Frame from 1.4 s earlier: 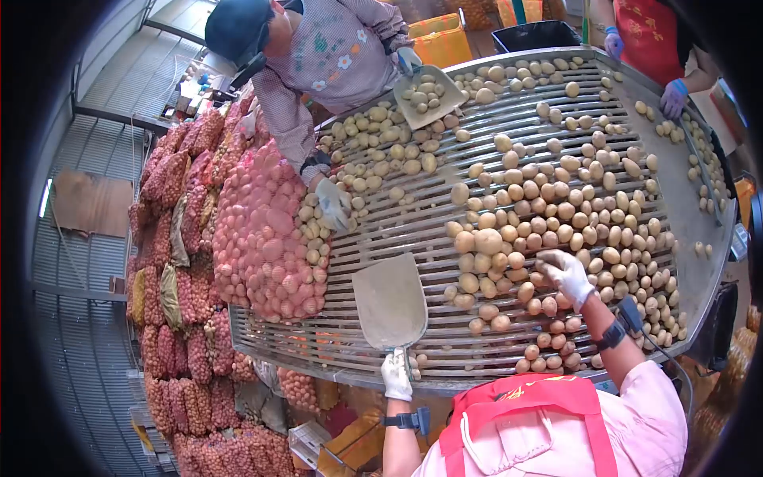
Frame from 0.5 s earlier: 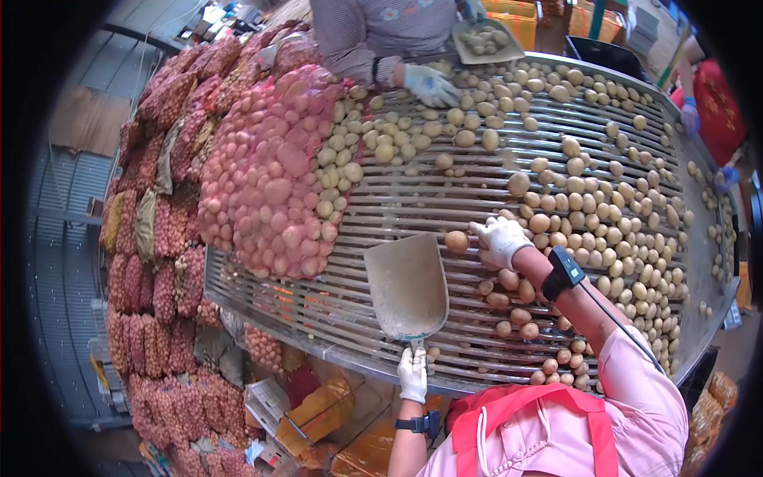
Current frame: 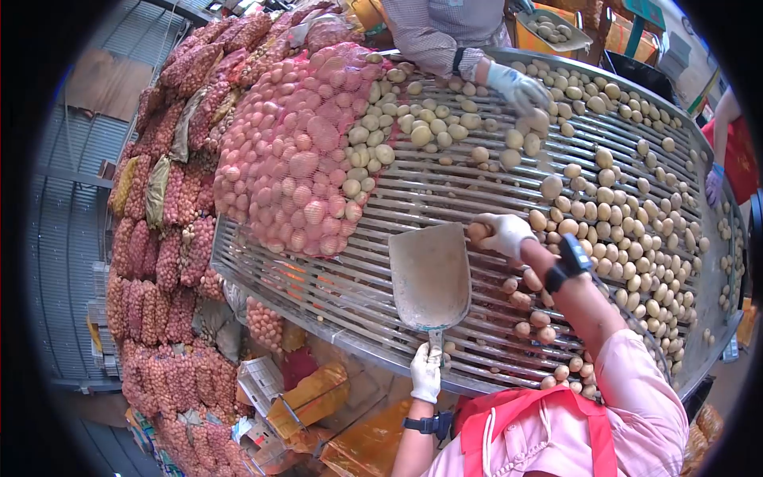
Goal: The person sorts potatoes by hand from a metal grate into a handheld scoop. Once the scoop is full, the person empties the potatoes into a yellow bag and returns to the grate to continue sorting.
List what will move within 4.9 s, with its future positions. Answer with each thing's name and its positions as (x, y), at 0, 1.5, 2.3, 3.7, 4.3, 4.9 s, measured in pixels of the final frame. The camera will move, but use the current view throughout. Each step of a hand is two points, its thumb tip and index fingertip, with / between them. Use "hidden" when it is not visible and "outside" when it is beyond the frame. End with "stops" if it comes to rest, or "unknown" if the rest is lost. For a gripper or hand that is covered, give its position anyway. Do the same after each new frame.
gray plastic scoop: (430, 278) (463, 270) (463, 270) (456, 319) (449, 296) (452, 308)
round tan potato: (478, 233) outside hidden hidden hidden hidden
round tan potato: hidden hidden hidden (615, 308) (611, 323) (507, 386)
left hand: (436, 344)/(441, 344) outside (467, 340)/(433, 318) (471, 381)/(454, 380) (458, 358)/(449, 353) (494, 375)/(510, 362)
right hand: (483, 243)/(476, 222) (469, 400)/(462, 393) (562, 396)/(556, 387) (627, 294)/(607, 298) (637, 303)/(610, 301) (593, 356)/(558, 347)

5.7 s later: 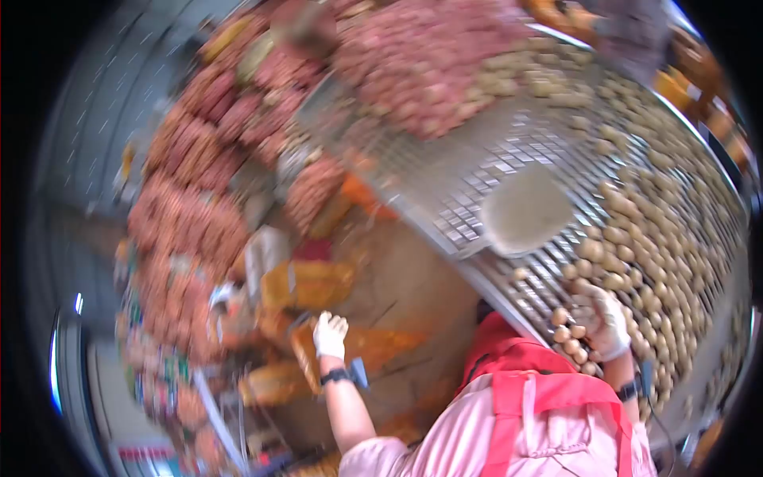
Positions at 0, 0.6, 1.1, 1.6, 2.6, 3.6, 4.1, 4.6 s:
gray plastic scoop: (525, 211) (534, 211) (522, 226) (527, 232) (537, 231) stops
oval tan potato: hidden hidden hidden (619, 174) (516, 227) (516, 234) stops
tan potato: hidden hidden hidden hidden (609, 184) (591, 175) (531, 231) (529, 225)
small tan potato: hidden hidden hidden hidden hidden (604, 178) (540, 249) (538, 242)
oval tan potato: hidden hidden hidden hidden (623, 137) (623, 137) (607, 131) (608, 150)
tan potato: hidden hidden hidden (604, 147) (604, 147) (604, 147) (602, 145) (601, 163)
left hand: (321, 314)/(330, 313) (497, 215)/(482, 191) (490, 243)/(473, 235) (498, 241)/(481, 241) (500, 240)/(486, 245) stops
right hand: (601, 290)/(581, 287) (630, 311)/(636, 301) (668, 188)/(667, 172) (619, 185)/(618, 166) (606, 199)/(609, 188) (595, 187)/(588, 167) (602, 151)/(601, 130) (599, 174)/(598, 153)

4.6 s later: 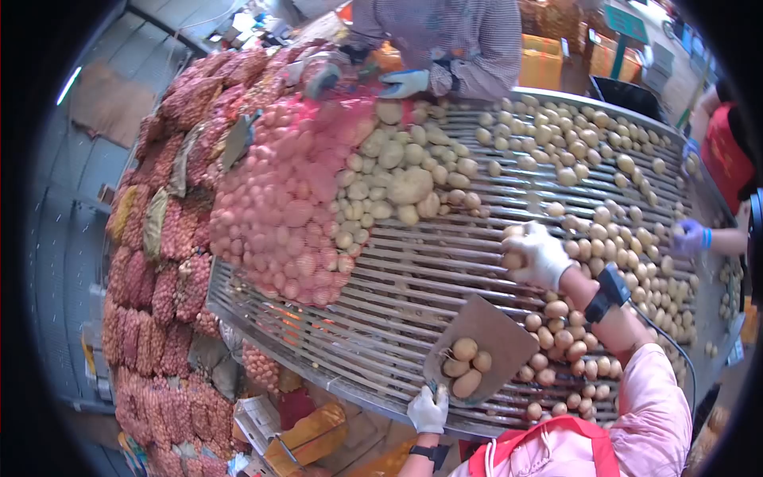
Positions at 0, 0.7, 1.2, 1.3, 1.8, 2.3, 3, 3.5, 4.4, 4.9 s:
gray plastic scoop: (479, 351) (474, 351) (528, 398) (523, 405) (385, 455) outside outside (279, 353) (298, 275) (300, 280)
pink mesh potato sack: (290, 203) (290, 203) (290, 203) (290, 203) (290, 203) (290, 203) (290, 203) (290, 203) (290, 203) (458, 164)
oval tan potato: (455, 366) (457, 370) (505, 419) (499, 430) outside outside hidden hidden hidden hidden
long tan potato: (466, 384) (465, 385) (508, 436) (503, 446) outside outside hidden hidden hidden hidden
tan potato: (465, 349) (464, 351) (518, 402) (510, 412) (368, 469) outside hidden hidden hidden hidden
small tan potato: (482, 360) (481, 363) (531, 417) (525, 425) (389, 471) outside hidden hidden hidden hidden
pale round potato: hidden (464, 334) (527, 384) (516, 394) (357, 458) outside hidden hidden hidden hidden
oval tan potato: (514, 235) (492, 342) (550, 396) (543, 402) (378, 455) outside hidden hidden hidden hidden
tan potato: (513, 259) (496, 361) (547, 416) (542, 422) (399, 460) outside hidden hidden hidden hidden
left hand: (443, 387)/(432, 396) (445, 387)/(436, 396) (483, 432)/(469, 440) (475, 444)/(462, 455) outside outside outside (279, 394)/(287, 399) (279, 298)/(268, 294) (352, 198)/(341, 180)
right hand: (514, 277)/(505, 252) (619, 355)/(628, 331) (598, 399)/(603, 382) (584, 403)/(586, 388) (518, 435)/(510, 427) outside/(399, 473) (427, 474)/(422, 464) (451, 439)/(447, 431) (446, 416)/(452, 405) (488, 414)/(492, 411)

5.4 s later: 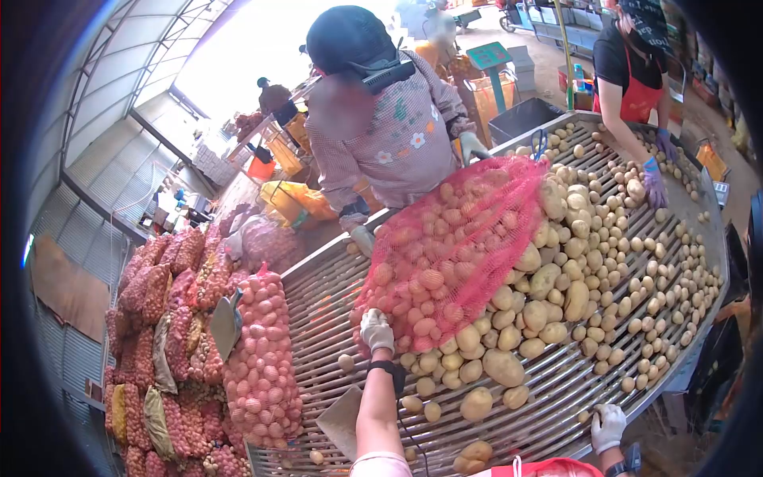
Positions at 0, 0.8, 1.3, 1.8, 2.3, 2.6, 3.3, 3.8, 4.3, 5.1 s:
gray plastic scoop: (343, 423) (343, 423) (343, 423) (343, 423) (343, 423) (343, 423) (343, 423) (343, 423) (343, 423) (444, 422)
pink mesh potato sack: (453, 253) (483, 242) (570, 266) (523, 268) (525, 287) (504, 299) (376, 307) (351, 330) (373, 247) (373, 247)
left hand: (386, 315)/(378, 312) (475, 313)/(474, 317) (599, 288)/(585, 292) (528, 266)/(511, 264) (501, 233)/(487, 236) (411, 196)/(398, 205) (206, 328)/(207, 336) (219, 382)/(220, 387) (391, 462)/(399, 474) (471, 457)/(474, 464)
right hand: (597, 415)/(598, 410) (596, 416)/(598, 412) (598, 416)/(599, 413) (595, 417)/(597, 414) (596, 416)/(598, 412) (596, 417)/(599, 412) (595, 416)/(598, 412) (600, 408)/(598, 402) (566, 424)/(561, 418) (574, 408)/(566, 405)

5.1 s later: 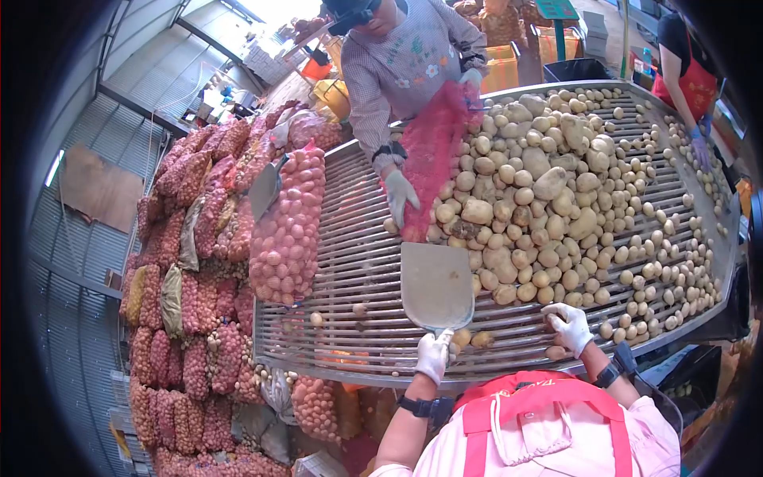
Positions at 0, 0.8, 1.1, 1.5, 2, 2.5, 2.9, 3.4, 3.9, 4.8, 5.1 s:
gray plastic scoop: (436, 285) (447, 254) (446, 250) (423, 272) (359, 334) (330, 468) outside outside outside (527, 309) (583, 285)
dark rotten potato: (465, 230) (465, 230) (463, 229) (446, 254) (384, 298) (331, 440) outside hidden hidden hidden hidden
left hand: (450, 328)/(451, 337) (466, 294)/(468, 303) (461, 290)/(463, 297) (432, 316)/(433, 323) (383, 380)/(394, 386) outside/(378, 476) outside outside outside (525, 366)/(531, 370) (486, 349)/(475, 330)
right hand: (551, 318)/(545, 312) (564, 304)/(558, 300) (560, 313)/(553, 309) (562, 333)/(556, 327) (510, 348)/(505, 342) (451, 359)/(444, 362) (396, 409)/(393, 410) (379, 426)/(380, 425) (371, 442)/(370, 437) (540, 349)/(530, 345) (593, 327)/(591, 322)

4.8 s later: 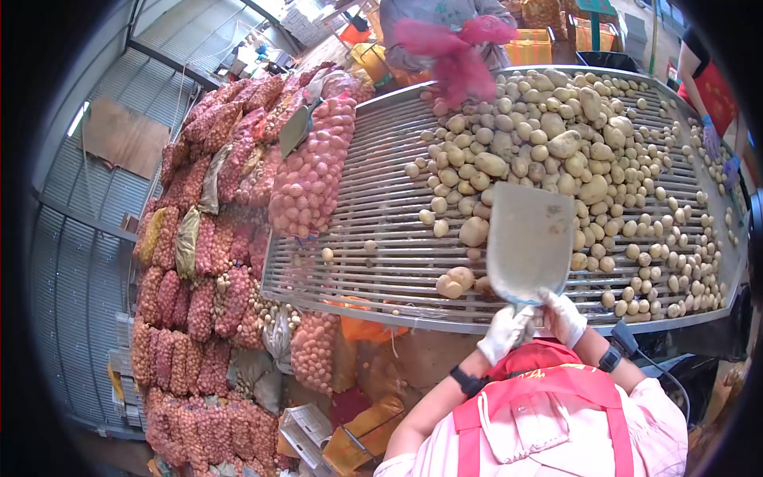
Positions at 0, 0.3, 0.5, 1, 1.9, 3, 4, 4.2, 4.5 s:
gray plastic scoop: (529, 243) (588, 241) (573, 270) (545, 280) (553, 269) (545, 270) (533, 285) (567, 268) (605, 271)
knobby lobed potato: (454, 283) (454, 283) (459, 276) (556, 273) (556, 273) (547, 273) (533, 289) (567, 272) (608, 272)
large pale potato: (473, 231) (473, 231) (473, 231) (473, 227) (485, 220) (432, 256) hidden hidden hidden
left hand: (523, 305)/(529, 312) (487, 290)/(478, 267) (465, 293)/(456, 262) (481, 237)/(470, 218) (469, 211)/(492, 210) (403, 253)/(430, 244) (376, 421)/(384, 417) (407, 326)/(405, 320) (509, 238)/(494, 225)
right hand: (540, 293)/(531, 290) (595, 287)/(593, 284) (600, 308)/(598, 307) (571, 313)/(568, 307) (581, 300)/(579, 297) (577, 296)/(575, 295) (571, 298)/(571, 296) (596, 294)/(596, 293) (623, 306)/(624, 302)

